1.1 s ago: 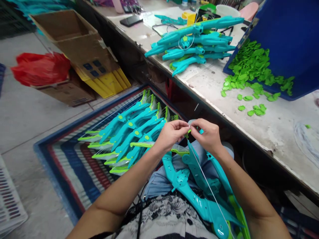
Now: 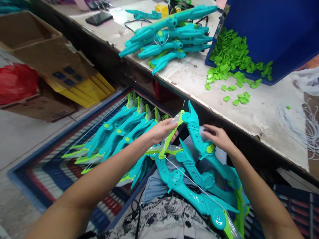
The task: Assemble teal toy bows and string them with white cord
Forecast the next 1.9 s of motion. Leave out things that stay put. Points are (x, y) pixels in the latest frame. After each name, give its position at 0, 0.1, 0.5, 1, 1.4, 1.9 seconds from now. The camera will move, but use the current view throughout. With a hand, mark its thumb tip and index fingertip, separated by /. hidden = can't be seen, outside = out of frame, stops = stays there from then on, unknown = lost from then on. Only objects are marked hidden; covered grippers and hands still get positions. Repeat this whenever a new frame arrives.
teal toy bow with green limbs: (218, 165) (218, 165) (210, 173) (197, 196) (198, 192) (228, 189)
white bowstring cord: (195, 184) (195, 184) (181, 188) (162, 189) (161, 193) (180, 202)
left hand: (182, 124)/(181, 124) (181, 123)/(182, 122) (173, 129)/(177, 123) (155, 154)/(154, 150) (154, 150)/(151, 149) (164, 143)/(163, 142)
right hand: (201, 133)/(200, 126) (202, 123)/(199, 119) (190, 115)/(188, 121) (167, 145)/(171, 149) (172, 144)/(170, 140) (184, 138)/(185, 140)

